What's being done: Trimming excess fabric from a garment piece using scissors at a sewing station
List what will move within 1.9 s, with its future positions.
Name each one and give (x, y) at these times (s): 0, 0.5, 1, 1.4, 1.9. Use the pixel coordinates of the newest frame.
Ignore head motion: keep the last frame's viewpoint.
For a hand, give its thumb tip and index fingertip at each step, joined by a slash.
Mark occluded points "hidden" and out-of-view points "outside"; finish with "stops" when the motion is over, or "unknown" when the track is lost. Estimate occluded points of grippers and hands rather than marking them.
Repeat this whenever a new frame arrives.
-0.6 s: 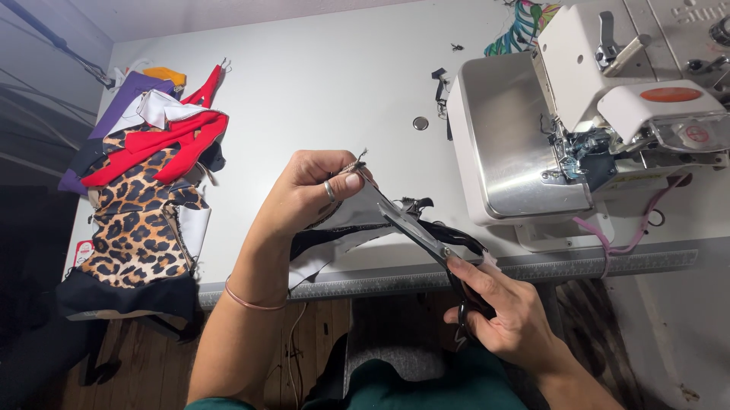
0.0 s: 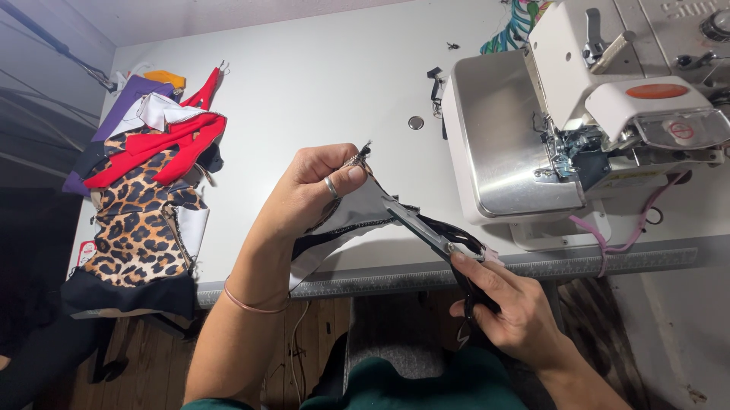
black-handled metal scissors: (445, 251) (447, 245) (449, 241) (446, 238) (451, 234)
gray garment piece with black trim: (358, 219) (367, 229) (369, 228) (372, 232) (378, 231)
left hand: (364, 171)/(339, 190) (381, 184)/(358, 202) (379, 184)/(350, 203) (377, 192)/(358, 207) (383, 189)/(362, 208)
right hand: (478, 295)/(460, 258) (459, 298)/(459, 250) (480, 288)/(460, 247) (461, 290)/(458, 245) (489, 282)/(462, 243)

